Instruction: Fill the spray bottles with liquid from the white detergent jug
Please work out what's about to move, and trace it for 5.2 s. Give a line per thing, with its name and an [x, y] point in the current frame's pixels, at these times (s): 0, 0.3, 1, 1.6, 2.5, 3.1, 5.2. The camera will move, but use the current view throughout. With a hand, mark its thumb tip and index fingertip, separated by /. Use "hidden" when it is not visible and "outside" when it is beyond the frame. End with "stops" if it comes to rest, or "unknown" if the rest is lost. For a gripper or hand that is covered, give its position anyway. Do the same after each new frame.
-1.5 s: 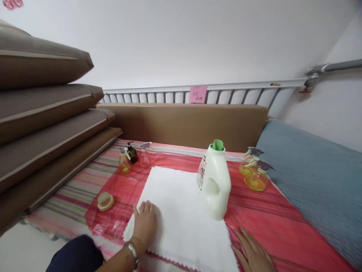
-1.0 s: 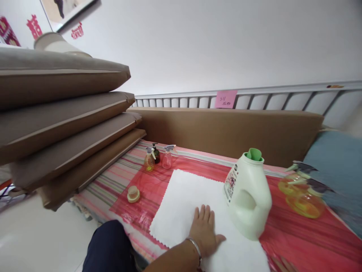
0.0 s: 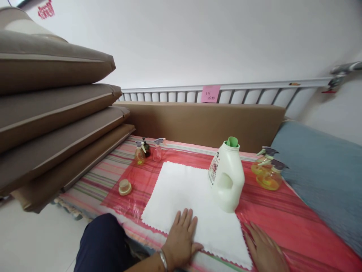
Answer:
white detergent jug: [227, 175] [227, 175] [227, 175] [226, 175] [301, 212] [294, 204] [294, 204]
white cloth with zigzag edges: [189, 204] [189, 204] [189, 204] [189, 204] [189, 182] [188, 173] [202, 202]
left hand: [202, 249]/[198, 218] [186, 223]/[182, 203] [198, 224]/[194, 205] [212, 250]/[212, 226] [194, 181]/[197, 185] [188, 163]/[186, 169] [173, 202]/[172, 205]
right hand: [249, 240]/[245, 228] [248, 239]/[247, 227] [247, 237]/[246, 227] [234, 184]/[237, 182] [302, 226]/[304, 225] [327, 247]/[337, 238] [232, 207]/[230, 210]

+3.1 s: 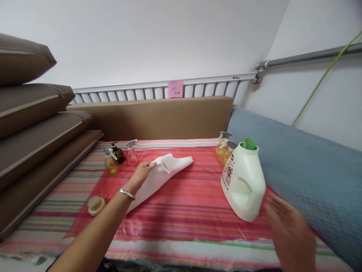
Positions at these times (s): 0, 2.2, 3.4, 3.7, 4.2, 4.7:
white cloth with zigzag edges: [160, 173] [178, 194] hidden [168, 182] [168, 188] [166, 192]
left hand: [158, 163]/[158, 169] [151, 205]/[151, 208] unknown
right hand: [261, 203]/[266, 193] [203, 191]/[202, 194] unknown

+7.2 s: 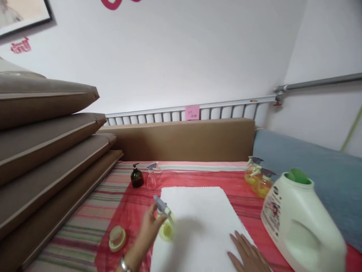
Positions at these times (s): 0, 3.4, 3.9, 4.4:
yellow translucent spray bottle: [166, 227] hidden hidden [199, 254]
gray and pale green spray trigger head: [162, 206] hidden hidden outside

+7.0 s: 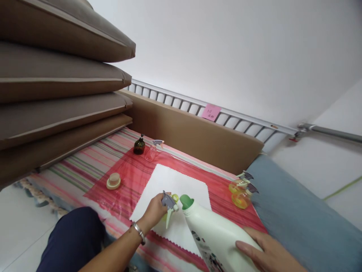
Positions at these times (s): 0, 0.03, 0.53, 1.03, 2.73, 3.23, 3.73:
white detergent jug: [224, 241] [223, 241] [223, 232] [226, 230] hidden hidden [231, 225]

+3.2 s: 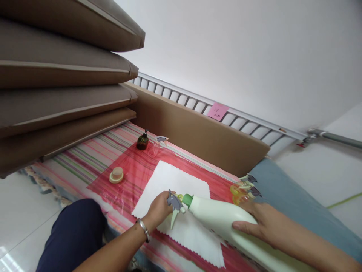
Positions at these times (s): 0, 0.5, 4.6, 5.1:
white detergent jug: hidden [239, 230] hidden [237, 246]
gray and pale green spray trigger head: [175, 202] [174, 202] [175, 203] [170, 196]

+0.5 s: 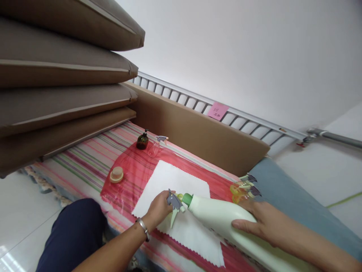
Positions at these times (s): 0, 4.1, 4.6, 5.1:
white detergent jug: [239, 229] hidden [237, 245] hidden
yellow translucent spray bottle: [174, 209] [173, 210] [169, 206] [170, 202]
gray and pale green spray trigger head: [174, 202] [175, 203] [170, 196] [168, 193]

